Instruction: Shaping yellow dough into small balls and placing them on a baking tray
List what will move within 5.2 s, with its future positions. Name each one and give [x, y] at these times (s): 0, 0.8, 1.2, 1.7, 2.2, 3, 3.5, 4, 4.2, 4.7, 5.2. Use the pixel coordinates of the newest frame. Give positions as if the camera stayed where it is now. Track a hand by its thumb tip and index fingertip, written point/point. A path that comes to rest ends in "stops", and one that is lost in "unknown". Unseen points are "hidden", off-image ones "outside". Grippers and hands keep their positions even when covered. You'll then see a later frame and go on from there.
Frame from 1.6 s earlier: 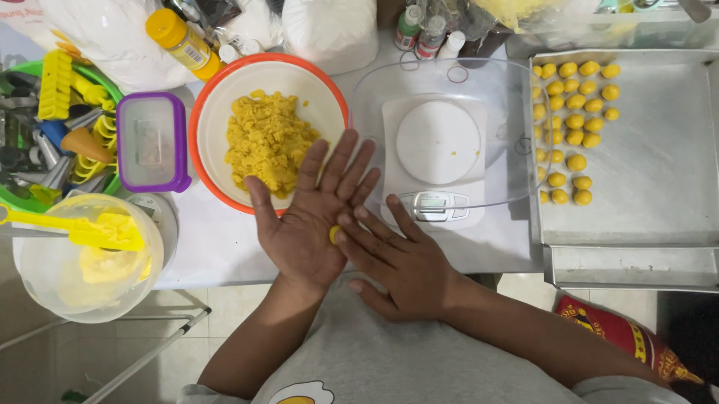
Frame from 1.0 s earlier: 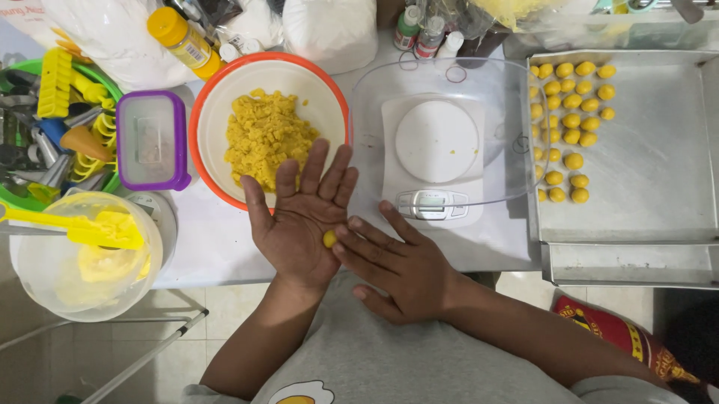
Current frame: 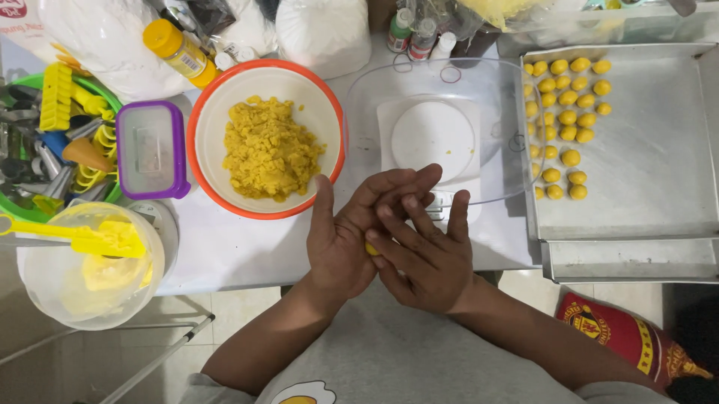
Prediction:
yellow dough ball: [372, 248] [632, 158] [600, 152] [639, 161] [613, 147] [594, 143] stops
yellow dough ball: hidden [346, 231] [346, 231] [346, 231] [346, 231] [346, 231] [346, 231] [371, 239] [381, 242] [409, 251] [418, 249]
left hand: [320, 179]/[413, 177] [128, 220]/[158, 158] [194, 164]/[181, 141] [147, 173]/[124, 146] [161, 179]/[144, 159] [155, 159]/[150, 142] [317, 190]/[321, 167] [338, 245]/[357, 230] [334, 241]/[354, 222] [416, 262]/[417, 246] [425, 260]/[421, 238]
right hand: [381, 252]/[369, 232] [612, 182]/[640, 158] [587, 162]/[610, 153] [629, 169]/[642, 160] [610, 157]/[619, 146] [615, 153]/[616, 144] [463, 262]/[446, 272] [433, 269]/[417, 276] [420, 271]/[407, 277] [413, 271]/[417, 254] [423, 256]/[429, 247]

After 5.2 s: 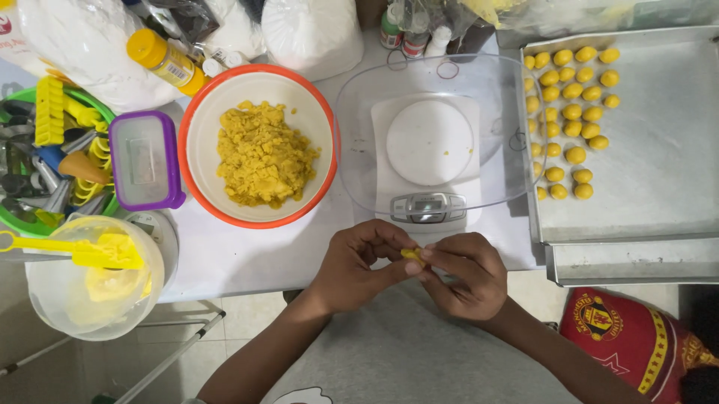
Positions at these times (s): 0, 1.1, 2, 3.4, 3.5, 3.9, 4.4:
yellow dough ball: [412, 256] [420, 257] [413, 257] [396, 255] [397, 254] [398, 252] [409, 243]
left hand: [420, 267]/[416, 244] [415, 255]/[431, 230] [417, 269]/[419, 245] [412, 257]/[403, 246] [412, 256]/[404, 244] [414, 254]/[406, 241] [417, 251]/[426, 228]
right hand: [418, 263]/[422, 254] [419, 262]/[417, 241] [423, 265]/[425, 265] [419, 275]/[429, 271] [420, 274]/[428, 271] [426, 261]/[423, 264] [423, 257]/[424, 235]

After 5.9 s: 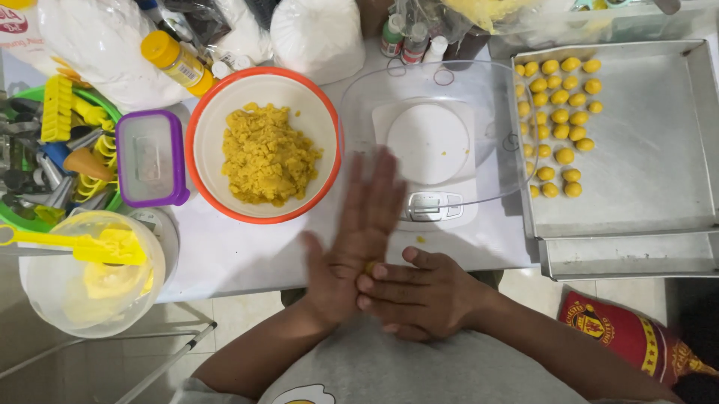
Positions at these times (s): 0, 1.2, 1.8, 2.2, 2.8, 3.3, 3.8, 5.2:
yellow dough ball: [370, 268] [368, 246] [363, 265] [360, 256] [358, 266] [360, 245] [361, 246] hidden
left hand: [305, 240]/[361, 162] [268, 240]/[332, 152] [283, 231]/[351, 157] [275, 225]/[339, 155] [278, 219]/[352, 156] [259, 218]/[333, 151] [259, 203]/[332, 144] [305, 196]/[383, 175]
right hand: [384, 320]/[361, 296] [388, 282]/[377, 246] [392, 310]/[367, 277] [393, 300]/[367, 264] [381, 311]/[355, 281] [386, 310]/[361, 266] [386, 302]/[364, 266] [381, 305]/[359, 278]

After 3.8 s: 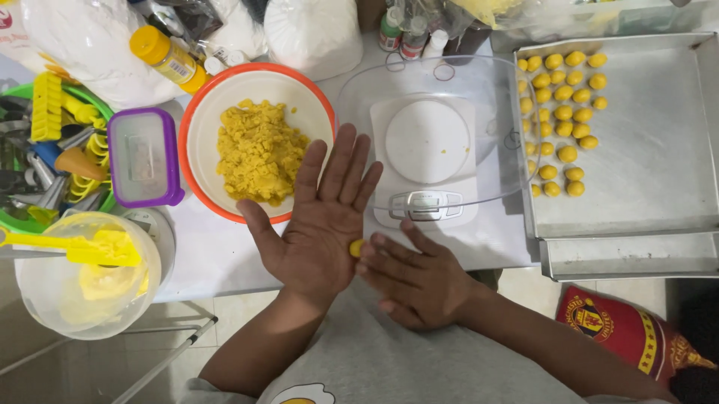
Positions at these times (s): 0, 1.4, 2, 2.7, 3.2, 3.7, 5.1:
yellow dough ball: [356, 248] hidden [358, 262] [356, 254] [361, 245] [366, 248] [358, 247]
left hand: [250, 206]/[325, 145] [299, 197]/[378, 176] [298, 198]/[376, 179] [286, 193]/[357, 172] [281, 194]/[360, 177] [308, 196]/[387, 192] [294, 192]/[369, 184]
right hand: [382, 303]/[360, 267] [378, 306]/[355, 279] [381, 303]/[360, 274] [380, 295]/[360, 265] [383, 283]/[366, 252] [382, 276]/[370, 241] [378, 289]/[362, 258]

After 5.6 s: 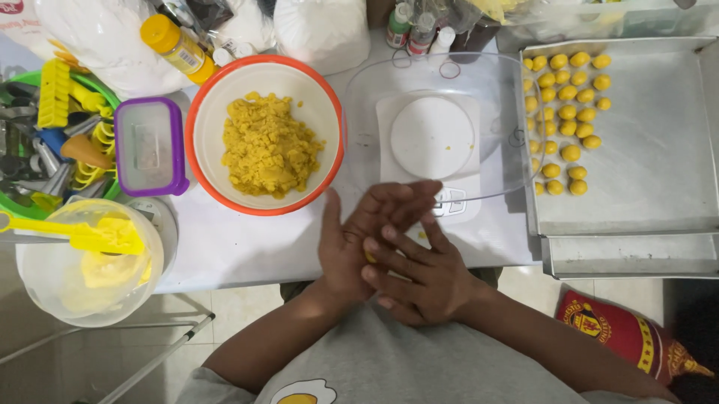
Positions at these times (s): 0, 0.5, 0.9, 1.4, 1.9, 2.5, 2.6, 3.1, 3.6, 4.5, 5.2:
yellow dough ball: [370, 256] [369, 239] [367, 251] [372, 239] [380, 241] [384, 252] [388, 252] [561, 179] [516, 164] [628, 129] [616, 165]
left hand: [318, 190]/[403, 184] [299, 199]/[376, 185] [298, 195]/[371, 183] [317, 190]/[391, 188] [330, 189]/[406, 195] [316, 195]/[394, 194] [315, 195]/[393, 194] [246, 214]/[299, 188] [230, 198]/[253, 192] [240, 194]/[255, 188] [236, 189]/[251, 184]
right hand: [382, 294]/[362, 263] [386, 281]/[364, 247] [391, 303]/[362, 277] [390, 274]/[374, 243] [397, 261]/[382, 239] [395, 257]/[392, 252] [400, 256]/[400, 254] [567, 192]/[592, 188] [522, 172]/[539, 165] [638, 136]/[647, 130] [622, 159]/[630, 160]

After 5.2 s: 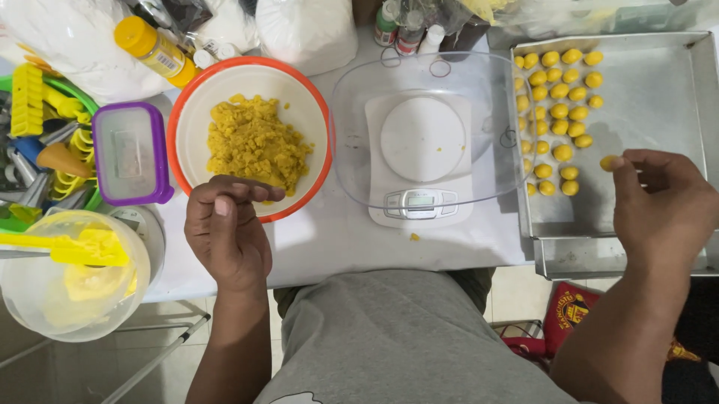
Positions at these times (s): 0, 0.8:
yellow dough ball: [611, 164] [591, 144]
right hand: [617, 158]/[625, 159] [603, 135]/[609, 130]

